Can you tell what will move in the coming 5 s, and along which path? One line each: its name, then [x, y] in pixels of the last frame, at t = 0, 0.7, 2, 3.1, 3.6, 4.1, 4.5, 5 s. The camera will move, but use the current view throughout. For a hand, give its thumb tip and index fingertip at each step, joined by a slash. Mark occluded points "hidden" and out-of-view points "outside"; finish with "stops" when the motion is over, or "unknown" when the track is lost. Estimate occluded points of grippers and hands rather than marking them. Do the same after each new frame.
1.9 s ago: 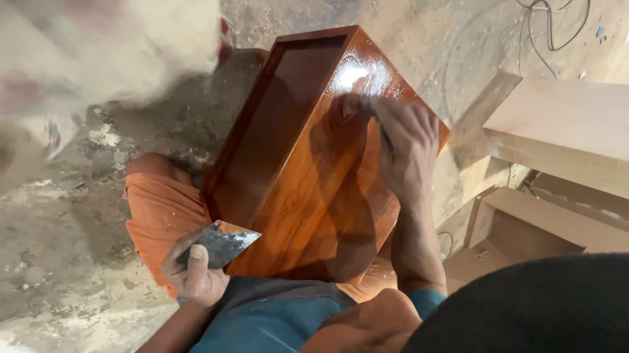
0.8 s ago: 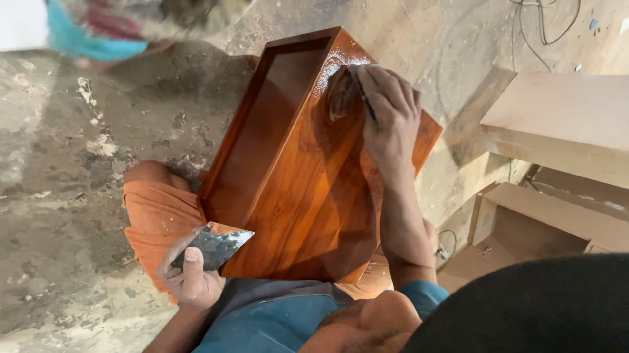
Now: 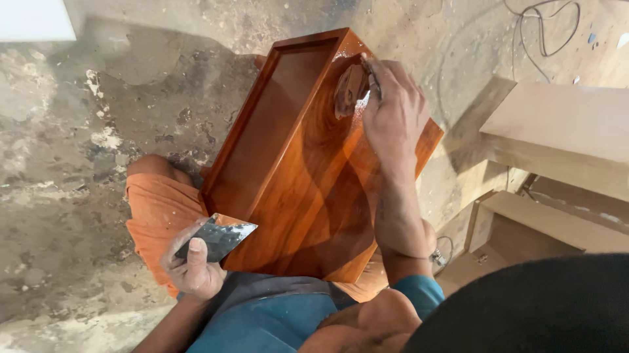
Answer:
metal scraper with putty lump: [220, 237] [219, 229] [298, 205] [263, 218] [264, 213] [263, 214] [259, 211] [253, 212]
dark metal scraper: [371, 76] [397, 117] [344, 181] [347, 96] [395, 74] [358, 108] [389, 142] [385, 166]
left hand: [196, 242]/[201, 226] [198, 231]/[206, 218] [285, 201]/[297, 184] [256, 220]/[262, 203] [255, 215]/[257, 197] [255, 217]/[257, 199] [250, 210]/[253, 194] [242, 209]/[244, 194]
right hand: [377, 80]/[371, 55] [393, 116]/[386, 96] [347, 189]/[343, 170] [361, 101]/[342, 76] [394, 73]/[386, 55] [371, 113]/[350, 88] [380, 138]/[373, 117] [384, 168]/[383, 150]

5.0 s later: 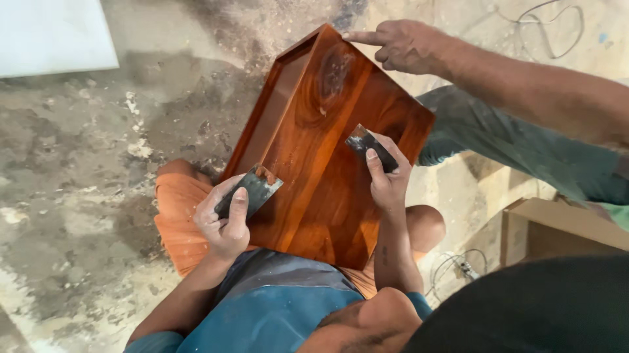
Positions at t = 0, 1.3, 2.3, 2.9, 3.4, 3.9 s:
glossy wooden drawer box: [324, 147] [319, 152] [319, 153] [322, 154] [328, 167] [337, 152]
metal scraper with putty lump: [252, 192] [243, 210] [243, 207] [243, 205] [233, 188] [211, 163]
dark metal scraper: [371, 148] [374, 52] [371, 51] [385, 70] [439, 141] [420, 196]
left hand: [241, 189]/[243, 178] [235, 210]/[233, 199] [236, 208]/[236, 197] [232, 204]/[234, 194] [221, 188]/[224, 177] [213, 173]/[199, 156]
right hand: [369, 150]/[368, 135] [373, 58]/[363, 41] [363, 55]/[358, 40] [386, 71]/[371, 59] [436, 141]/[442, 129] [418, 203]/[420, 194]

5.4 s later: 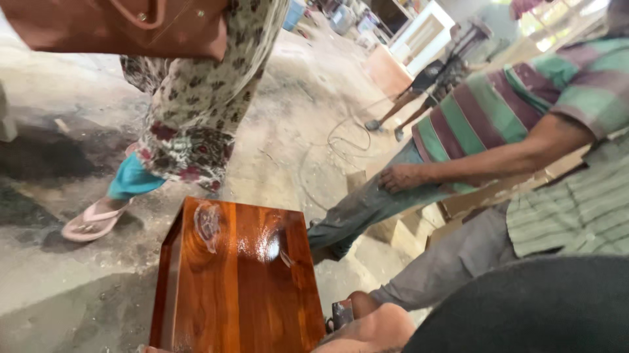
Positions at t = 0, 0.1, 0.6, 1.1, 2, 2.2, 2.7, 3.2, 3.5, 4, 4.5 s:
metal scraper with putty lump: hidden [160, 349] outside outside outside outside outside outside outside outside outside
dark metal scraper: [342, 314] [338, 313] [332, 312] [318, 310] [347, 277] [331, 268] [289, 239] [288, 252] [300, 267] [316, 247] [337, 321]
right hand: [342, 307]/[342, 302] [340, 311]/[340, 306] [335, 320]/[334, 315] [320, 320]/[318, 317] [349, 276]/[347, 270] [331, 267]/[329, 258] [290, 240]/[280, 235] [296, 251]/[279, 248] [308, 264]/[291, 262] [314, 249]/[307, 240] [336, 319]/[331, 310]

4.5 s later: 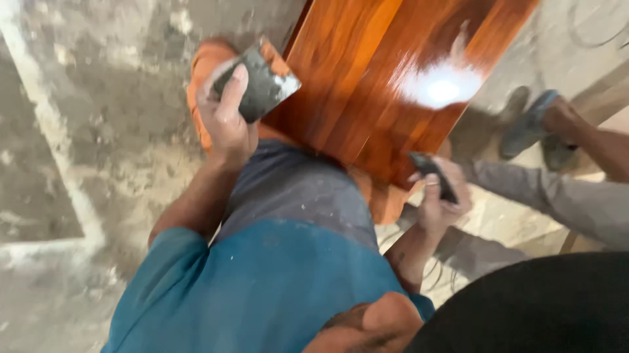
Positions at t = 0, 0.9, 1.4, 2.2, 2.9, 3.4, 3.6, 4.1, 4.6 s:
metal scraper with putty lump: [259, 81] [321, 169] [317, 165] [249, 105] [293, 109] stops
dark metal scraper: [432, 176] [378, 210] [360, 189] [394, 179] [458, 9] outside outside outside outside
left hand: [241, 74]/[248, 62] [321, 160]/[328, 157] [316, 152]/[327, 153] [238, 99]/[245, 89] [290, 111]/[286, 101] stops
right hand: [433, 174]/[437, 162] [376, 208]/[379, 200] [349, 196]/[350, 186] [388, 166]/[391, 153] [454, 4]/outside outside outside outside outside

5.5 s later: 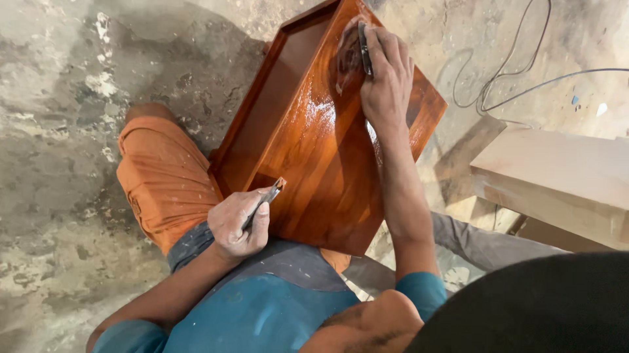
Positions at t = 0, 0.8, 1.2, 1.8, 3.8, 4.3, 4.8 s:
glossy wooden drawer box: [324, 129] [324, 129] [324, 129] [324, 129] [305, 90] [300, 108] [308, 122]
metal scraper with putty lump: [264, 201] [261, 195] [261, 195] [255, 188] hidden [120, 119] [124, 151]
dark metal scraper: [365, 47] [359, 41] [356, 94] [451, 144] [392, 204] [407, 201] [374, 195]
left hand: [265, 200]/[263, 192] [260, 194]/[259, 186] [259, 192]/[257, 185] [249, 190]/[246, 176] unknown
right hand: [379, 65]/[369, 27] [374, 48]/[366, 19] [370, 97]/[355, 75] [456, 147]/[456, 137] [391, 212]/[381, 187] [404, 214]/[396, 183] [370, 200]/[368, 190]

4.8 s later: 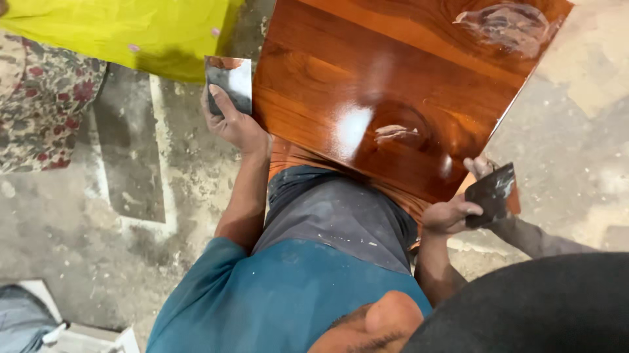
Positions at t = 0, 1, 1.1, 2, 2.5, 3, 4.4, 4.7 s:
glossy wooden drawer box: [398, 83] [384, 62] stops
metal scraper with putty lump: [229, 85] [234, 69] [240, 70] [255, 91] [256, 94] [247, 88] [252, 90] [246, 92]
dark metal scraper: [493, 196] [412, 108] [375, 91] [284, 75] [310, 69] [317, 41] [363, 40] [470, 103]
left hand: [215, 92]/[217, 81] [219, 79]/[225, 73] [225, 80]/[228, 71] [242, 86]/[252, 79] [240, 89]/[249, 82] [232, 90]/[239, 83] [236, 92]/[242, 85] [227, 95]/[232, 85]
right hand: [488, 202]/[483, 186] [411, 114]/[402, 95] [378, 93]/[357, 73] [297, 93]/[270, 79] [322, 85]/[297, 72] [339, 56]/[303, 38] [371, 42]/[342, 28] [470, 106]/[451, 74]

